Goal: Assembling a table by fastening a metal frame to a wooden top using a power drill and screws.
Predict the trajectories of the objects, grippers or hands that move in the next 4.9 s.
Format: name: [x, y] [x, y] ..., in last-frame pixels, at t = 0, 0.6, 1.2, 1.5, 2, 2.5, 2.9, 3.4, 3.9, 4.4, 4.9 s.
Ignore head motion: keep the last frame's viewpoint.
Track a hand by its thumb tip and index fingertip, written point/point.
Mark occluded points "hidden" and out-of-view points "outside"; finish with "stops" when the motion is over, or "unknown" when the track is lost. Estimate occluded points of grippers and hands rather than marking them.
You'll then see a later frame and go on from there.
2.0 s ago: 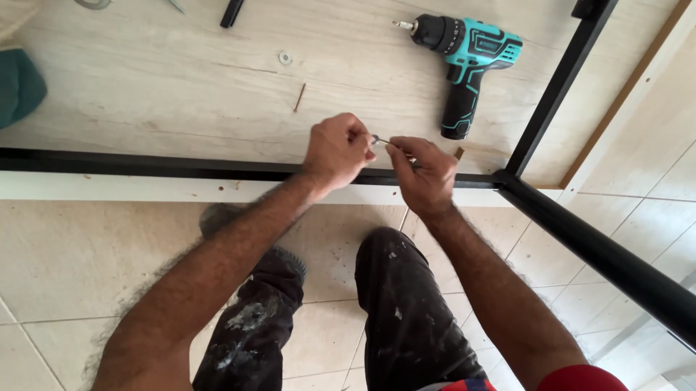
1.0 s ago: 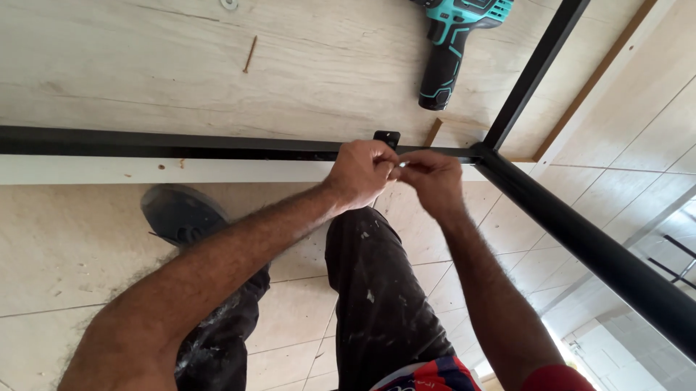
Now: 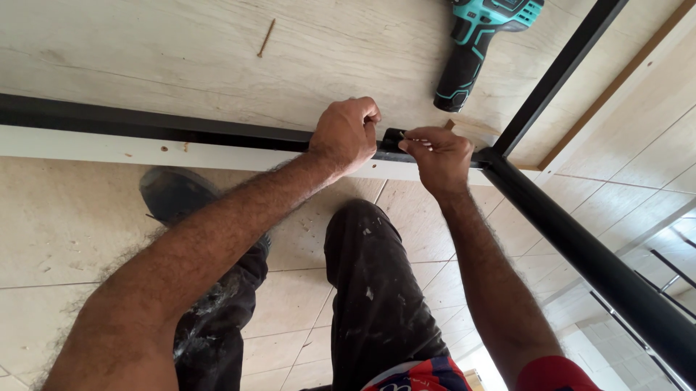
teal and black cordless drill: [478, 33] [484, 43] [540, 184] [501, 209] [459, 204] [438, 198] [427, 201] [425, 199] [440, 198] [437, 194] [439, 192]
screw with washer: [410, 139] [398, 132] [397, 134] [397, 132] [401, 131] [402, 132] [404, 133] [405, 133] [412, 135] stops
left hand: [371, 122]/[376, 125] [396, 141]/[403, 121] [394, 145]/[411, 126] [383, 145]/[408, 121] [387, 137]/[410, 122] [383, 134]/[409, 121] [383, 131]/[405, 132] [386, 134]/[408, 124] [399, 134]/[414, 128] stops
right hand: [401, 141]/[410, 129] [440, 63]/[471, 48] [478, 206]/[470, 194] [460, 222]/[464, 231] [446, 218]/[463, 241] [443, 215]/[452, 221] [438, 216]/[444, 217] [438, 214]/[441, 205] [453, 217]/[464, 222] [451, 215]/[460, 218] [453, 208]/[460, 208]

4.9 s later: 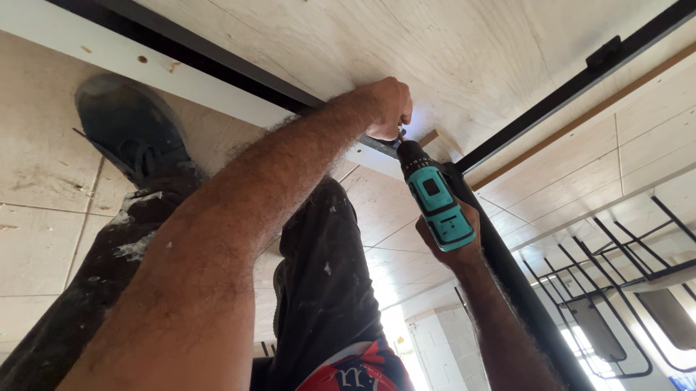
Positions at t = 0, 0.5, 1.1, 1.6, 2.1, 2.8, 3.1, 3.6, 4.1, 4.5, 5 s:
teal and black cordless drill: [436, 200] [437, 199] [436, 197] [431, 196] [428, 200] [433, 188] [436, 186] [430, 191] [401, 194] [405, 226] [418, 227]
left hand: [391, 129]/[405, 126] [391, 130]/[405, 127] [391, 128]/[406, 126] [390, 131]/[403, 126] [394, 135]/[405, 128] [461, 171]/[426, 171] [462, 168]/[428, 167] [453, 174]/[428, 171] [407, 157]/[398, 174] outside [372, 70]/[376, 57]
right hand: [420, 210]/[427, 213] [425, 210]/[431, 209] [427, 211]/[434, 206] [429, 214]/[435, 205] [435, 210]/[437, 211] [441, 198]/[445, 190] [448, 196]/[449, 187] [448, 202]/[442, 185] [413, 220]/[417, 194] [410, 241]/[421, 215] [398, 244]/[403, 240]

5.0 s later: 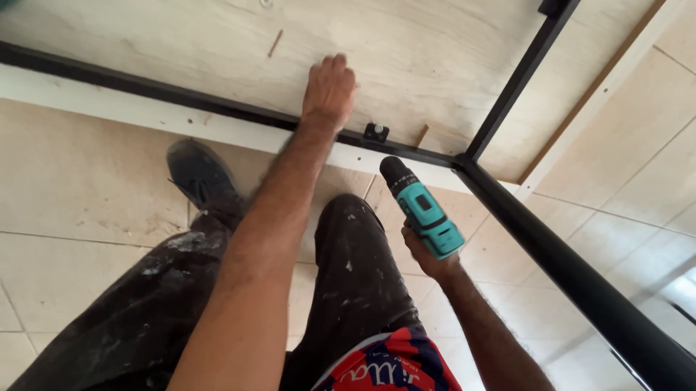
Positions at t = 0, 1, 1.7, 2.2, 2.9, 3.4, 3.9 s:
teal and black cordless drill: [424, 214] [395, 182] [348, 186] [327, 130] [379, 39] stops
left hand: [348, 96]/[349, 87] [333, 110]/[340, 92] [329, 102]/[330, 97] [274, 70]/[261, 82] outside outside outside
right hand: [405, 231]/[409, 227] [357, 213]/[360, 214] [346, 184]/[346, 171] [338, 132]/[335, 106] [156, 13]/[181, 33] [155, 21]/[175, 38] [149, 14]/[173, 38]

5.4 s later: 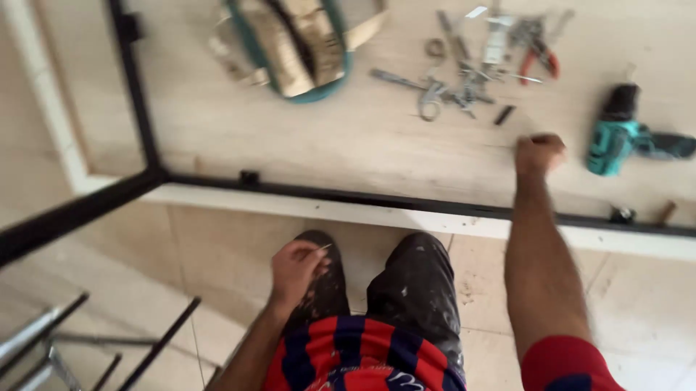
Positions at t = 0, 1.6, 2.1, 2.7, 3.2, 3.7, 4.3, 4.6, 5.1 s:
teal and black cordless drill: [628, 137] [628, 137] [628, 137] [600, 130] [574, 132] [451, 151] [332, 186] [356, 141] [357, 137]
flat silver washer: hidden [344, 216] [349, 242] hidden hidden hidden hidden hidden hidden
small metal screw: [324, 248] [340, 215] [350, 241] hidden hidden hidden hidden hidden hidden
left hand: [327, 253]/[321, 250] [343, 218]/[342, 214] [345, 250]/[352, 236] [309, 276]/[312, 282] [286, 267]/[293, 285] [286, 257]/[291, 260] [271, 210]/[286, 213] [183, 210]/[192, 210] [130, 140]/[143, 143]
right hand: [526, 140]/[526, 141] [357, 215]/[346, 205] [585, 158]/[588, 155] [603, 114]/[603, 110] [559, 164]/[603, 132] [448, 176]/[452, 145] [330, 195]/[324, 165] [360, 149]/[342, 119] [203, 194]/[188, 150]

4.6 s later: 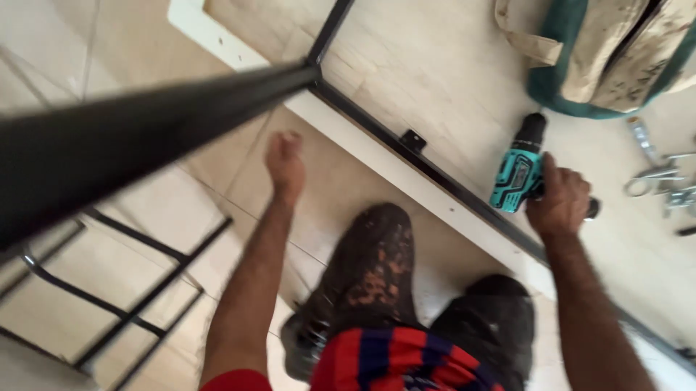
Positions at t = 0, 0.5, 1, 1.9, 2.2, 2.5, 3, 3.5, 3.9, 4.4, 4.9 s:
teal and black cordless drill: [526, 176] [525, 171] [525, 171] [525, 171] [525, 171] [525, 171] [525, 171] [525, 171] [520, 174] [505, 249] [489, 254]
small metal screw: hidden hidden [287, 13] [267, 16] [266, 13] [262, 12] [256, 12] [323, 84] [368, 133] [417, 185] [423, 187]
small pale wooden block: [329, 62] [329, 62] [313, 54] [304, 49] [302, 48] [299, 44] [293, 44] [291, 42] [289, 50] stops
left hand: [289, 136]/[297, 141] [286, 18]/[292, 29] [289, 14]/[296, 22] [270, 14]/[281, 19] [268, 13]/[280, 17] [273, 17]/[271, 8] [258, 12]/[272, 22] [258, 11]/[272, 6] [274, 131]/[283, 143] [410, 180]/[421, 185] [418, 180]/[428, 185]
right hand: [536, 192]/[546, 154] [342, 140]/[361, 81] [332, 110]/[352, 55] [329, 128]/[343, 56] [328, 124]/[341, 53] [318, 118]/[335, 48] [324, 103]/[328, 57] [482, 132]/[484, 110] [524, 196]/[537, 155] [464, 271]/[469, 268] [457, 272]/[462, 274]

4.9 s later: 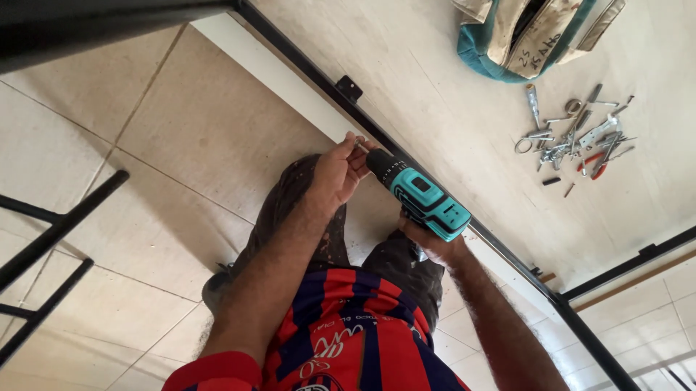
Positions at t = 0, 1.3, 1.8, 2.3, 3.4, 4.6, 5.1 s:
teal and black cordless drill: [422, 200] [394, 146] [369, 118] [359, 126] [348, 151] [415, 126] [411, 113]
flat silver washer: [359, 140] [360, 95] hidden hidden hidden hidden hidden
small metal screw: [358, 139] [358, 91] [359, 82] [362, 71] [348, 92] hidden hidden
left hand: [353, 132]/[362, 137] [359, 102]/[368, 91] [350, 87]/[368, 86] [331, 73]/[326, 83] [358, 92]/[345, 86] unknown
right hand: [392, 219]/[397, 220] [390, 165]/[386, 141] [369, 141]/[382, 124] [371, 147]/[374, 118] [365, 178]/[373, 136] [393, 152]/[394, 141] [384, 142]/[385, 147]

